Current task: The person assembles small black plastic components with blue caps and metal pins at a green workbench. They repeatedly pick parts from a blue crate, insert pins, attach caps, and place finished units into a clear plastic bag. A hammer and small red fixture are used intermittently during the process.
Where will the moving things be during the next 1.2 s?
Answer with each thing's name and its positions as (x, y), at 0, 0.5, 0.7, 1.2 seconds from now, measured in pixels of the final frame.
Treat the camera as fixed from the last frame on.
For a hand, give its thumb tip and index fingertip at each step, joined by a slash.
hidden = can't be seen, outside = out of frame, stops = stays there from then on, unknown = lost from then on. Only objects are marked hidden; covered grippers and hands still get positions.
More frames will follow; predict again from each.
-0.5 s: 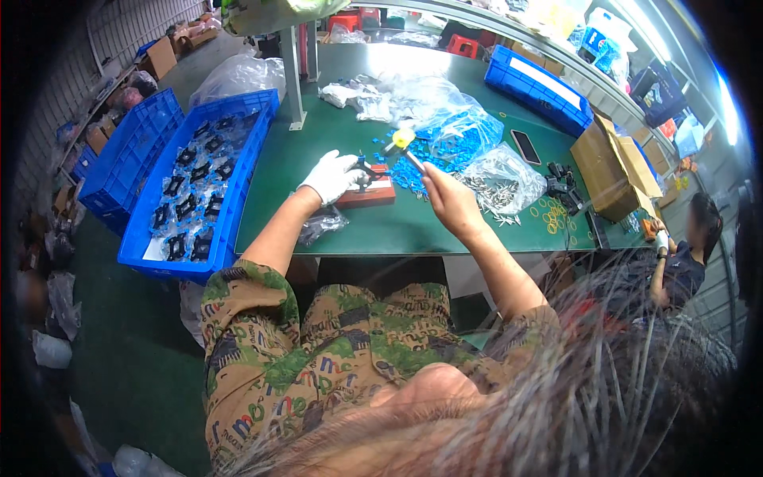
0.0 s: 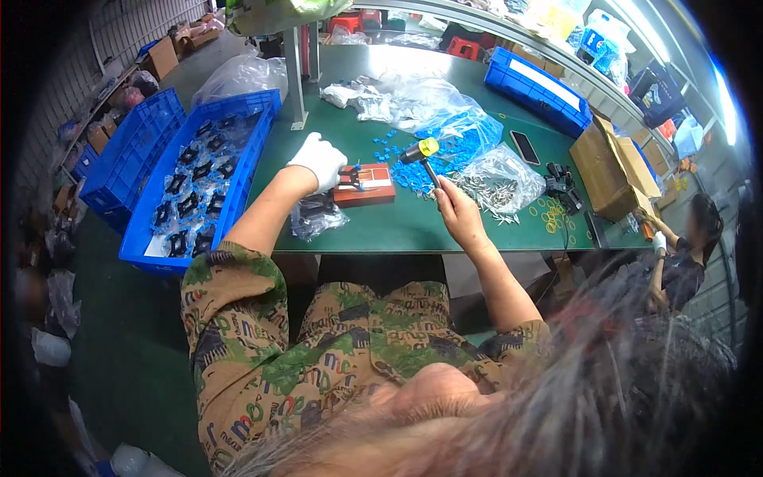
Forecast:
mallet with black and yellow head: (427, 167) (416, 165) (405, 150) (423, 160)
black plastic component with blue caps: (349, 178) (364, 170) stops
left hand: (337, 178)/(334, 170) (359, 172)/(354, 165) (363, 173)/(359, 165) (355, 171)/(349, 164)
right hand: (437, 192)/(438, 179) (426, 189)/(425, 173) (418, 174)/(419, 155) (426, 185)/(426, 173)

